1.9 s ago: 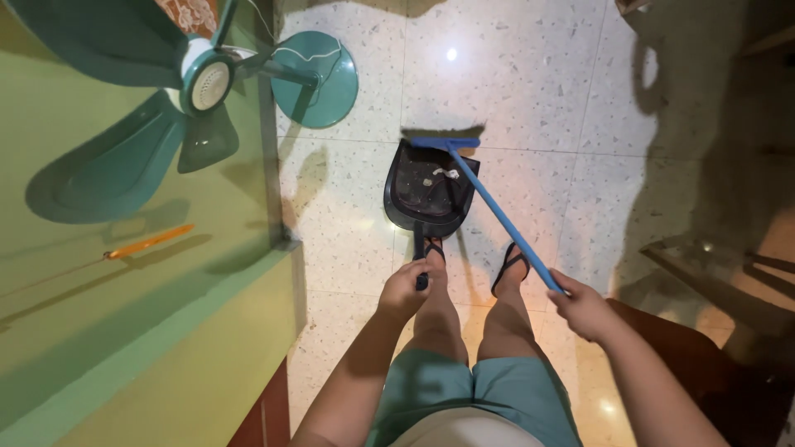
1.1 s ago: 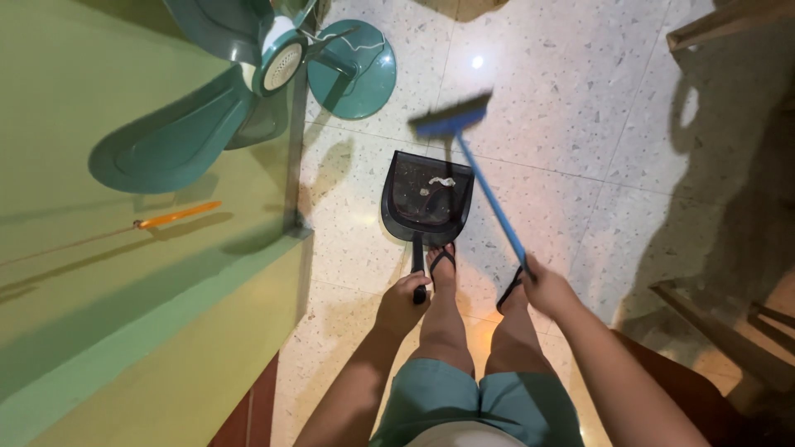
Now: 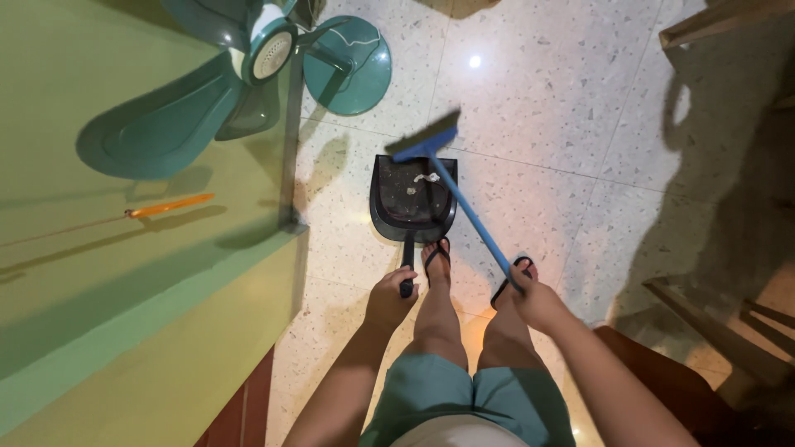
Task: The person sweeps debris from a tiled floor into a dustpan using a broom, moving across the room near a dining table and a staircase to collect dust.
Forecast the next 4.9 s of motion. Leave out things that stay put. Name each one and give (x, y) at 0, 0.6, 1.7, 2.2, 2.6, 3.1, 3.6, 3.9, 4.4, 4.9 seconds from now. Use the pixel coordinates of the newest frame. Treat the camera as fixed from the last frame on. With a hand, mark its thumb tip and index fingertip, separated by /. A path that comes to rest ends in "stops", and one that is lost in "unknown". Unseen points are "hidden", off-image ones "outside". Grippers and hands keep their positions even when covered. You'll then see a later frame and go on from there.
black long-handled dustpan: (412, 202) (483, 208) (540, 231) (538, 259) (536, 326) (514, 360) (511, 329) (524, 272) (620, 141) outside
blue broom: (461, 200) (640, 151) (623, 242) (629, 300) (664, 344) (679, 432) (693, 375) (706, 287) outside outside
left hand: (418, 287)/(413, 274) (470, 295)/(474, 282) (508, 317)/(519, 305) (511, 324)/(522, 308) (507, 357)/(508, 336) (495, 385)/(495, 365) (472, 339)/(470, 325) (483, 287)/(481, 270) (594, 185)/(595, 166) (765, 66)/(755, 44)
right hand: (513, 287)/(508, 263) (628, 231)/(636, 217) (595, 318)/(602, 305) (671, 424)/(666, 393) (657, 436)/(655, 409) outside outside (723, 430)/(706, 389) outside outside

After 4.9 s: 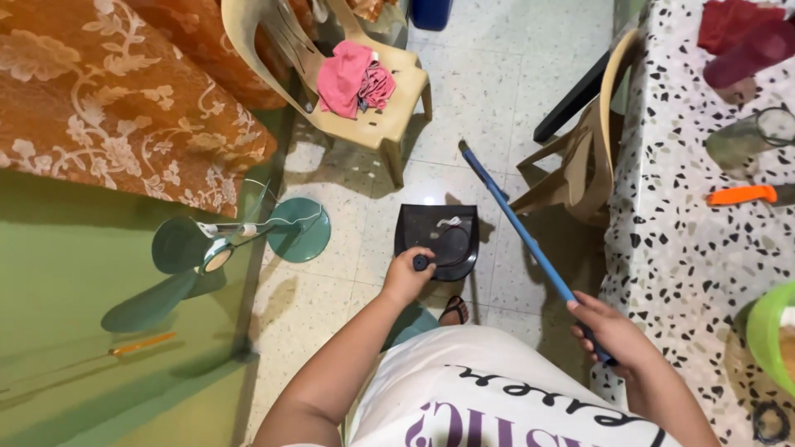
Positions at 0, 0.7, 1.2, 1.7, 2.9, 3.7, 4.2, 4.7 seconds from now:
black long-handled dustpan: (437, 240) (441, 135) (451, 84) (462, 63) (446, 87) (454, 83) stops
blue broom: (527, 237) (501, 130) (511, 65) (509, 18) (466, 7) (513, 28) (508, 68) (504, 68)
left hand: (434, 266)/(430, 256) (430, 153)/(427, 151) (463, 111)/(459, 109) (483, 94)/(481, 90) (476, 133)/(475, 128) (472, 131)/(477, 124) (469, 126)/(477, 120) (463, 129)/(469, 121)
right hand: (570, 303)/(566, 295) (524, 186)/(526, 189) (541, 92)/(538, 106) (531, 41)/(530, 48) (482, 39)/(483, 44) (530, 68)/(536, 64) (506, 110)/(510, 112) (520, 112)/(520, 111)

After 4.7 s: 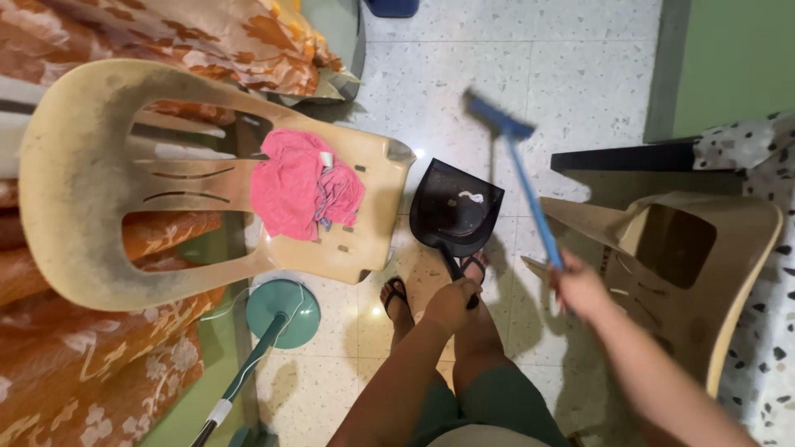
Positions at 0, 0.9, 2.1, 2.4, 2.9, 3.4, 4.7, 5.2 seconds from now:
black long-handled dustpan: (455, 211) (442, 251) outside outside outside outside outside outside
blue broom: (523, 180) (515, 268) outside outside outside outside outside outside
left hand: (471, 308)/(480, 291) (466, 327)/(468, 309) outside outside outside outside outside outside
right hand: (553, 271)/(551, 254) (562, 371)/(569, 343) outside outside outside outside outside outside

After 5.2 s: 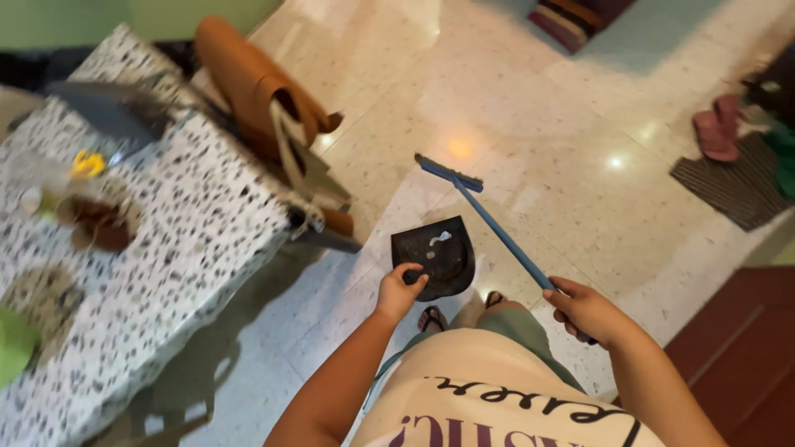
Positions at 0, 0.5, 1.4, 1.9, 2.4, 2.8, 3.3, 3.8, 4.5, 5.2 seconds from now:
black long-handled dustpan: (434, 257) (493, 201) (484, 78) (485, 28) outside outside outside outside outside outside
blue broom: (494, 227) (597, 171) (566, 32) outside outside outside outside outside outside outside
left hand: (426, 278)/(419, 269) (480, 218)/(471, 212) (485, 95)/(476, 93) (490, 31)/(481, 30) outside outside outside outside outside outside
right hand: (547, 294)/(547, 281) (661, 230)/(655, 226) (627, 62)/(620, 76) outside outside outside outside outside outside outside

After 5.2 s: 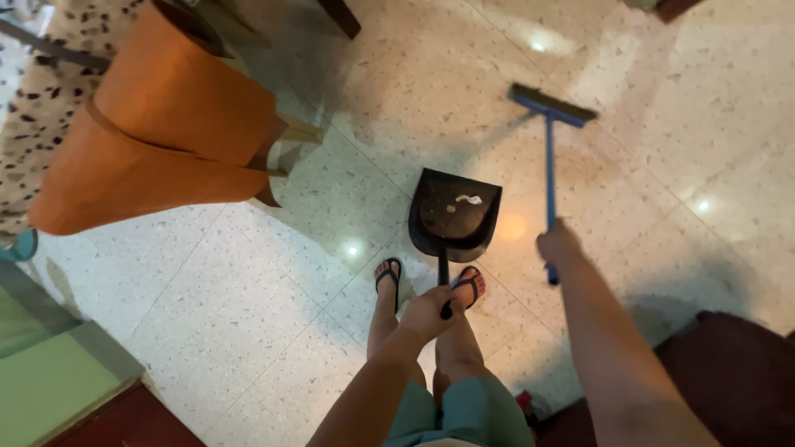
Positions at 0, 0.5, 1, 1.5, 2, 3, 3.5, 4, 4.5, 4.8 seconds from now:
black long-handled dustpan: (453, 217) (460, 217) (464, 219) (469, 222) (507, 232) (511, 241) (524, 251) (529, 262) (534, 302) (543, 334)
blue broom: (549, 164) (539, 201) (539, 147) (552, 208) (624, 201) (566, 197) (631, 252) (577, 281) (610, 358) (628, 366)
left hand: (456, 312)/(454, 297) (462, 312)/(463, 300) (444, 316)/(444, 297) (451, 314)/(454, 294) (464, 325)/(473, 307) (473, 327)/(478, 309) (473, 330)/(485, 316) (468, 333)/(483, 318) (463, 362)/(479, 352) (460, 383)/(477, 375)
right hand: (545, 237)/(552, 227) (572, 305)/(578, 283) (539, 222)/(548, 209) (588, 325)/(588, 313) (599, 270)/(592, 285) (552, 298)/(571, 274) (616, 349)/(632, 332) (530, 348)/(551, 340) (557, 415)/(574, 409) (570, 399)/(571, 397)

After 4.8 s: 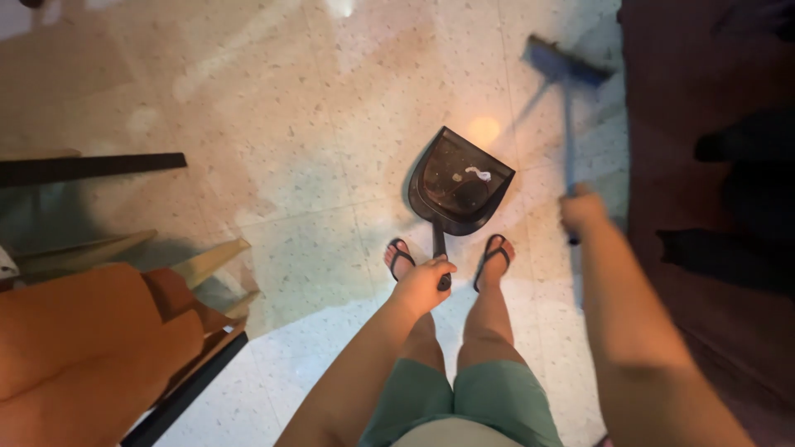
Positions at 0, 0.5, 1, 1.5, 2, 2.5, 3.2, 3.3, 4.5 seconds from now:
black long-handled dustpan: (458, 185) (482, 194) (487, 188) (483, 191) (461, 205) (441, 206) (382, 198) (377, 198) (338, 121)
blue broom: (569, 124) (558, 176) (605, 97) (552, 222) (593, 192) (517, 174) (457, 203) (455, 190) outside
left hand: (448, 290)/(453, 270) (468, 293)/(474, 273) (466, 296)/(472, 275) (474, 290)/(470, 270) (442, 303)/(449, 285) (424, 297)/(431, 282) (392, 287)/(391, 272) (385, 283)/(384, 271) (380, 190)/(371, 180)
right hand: (565, 200)/(567, 197) (594, 287)/(595, 266) (598, 178)/(600, 168) (587, 317)/(588, 297) (577, 263)/(575, 260) (562, 267)/(559, 252) (519, 278)/(520, 267) (523, 250)/(521, 247) (477, 39)/(480, 40)

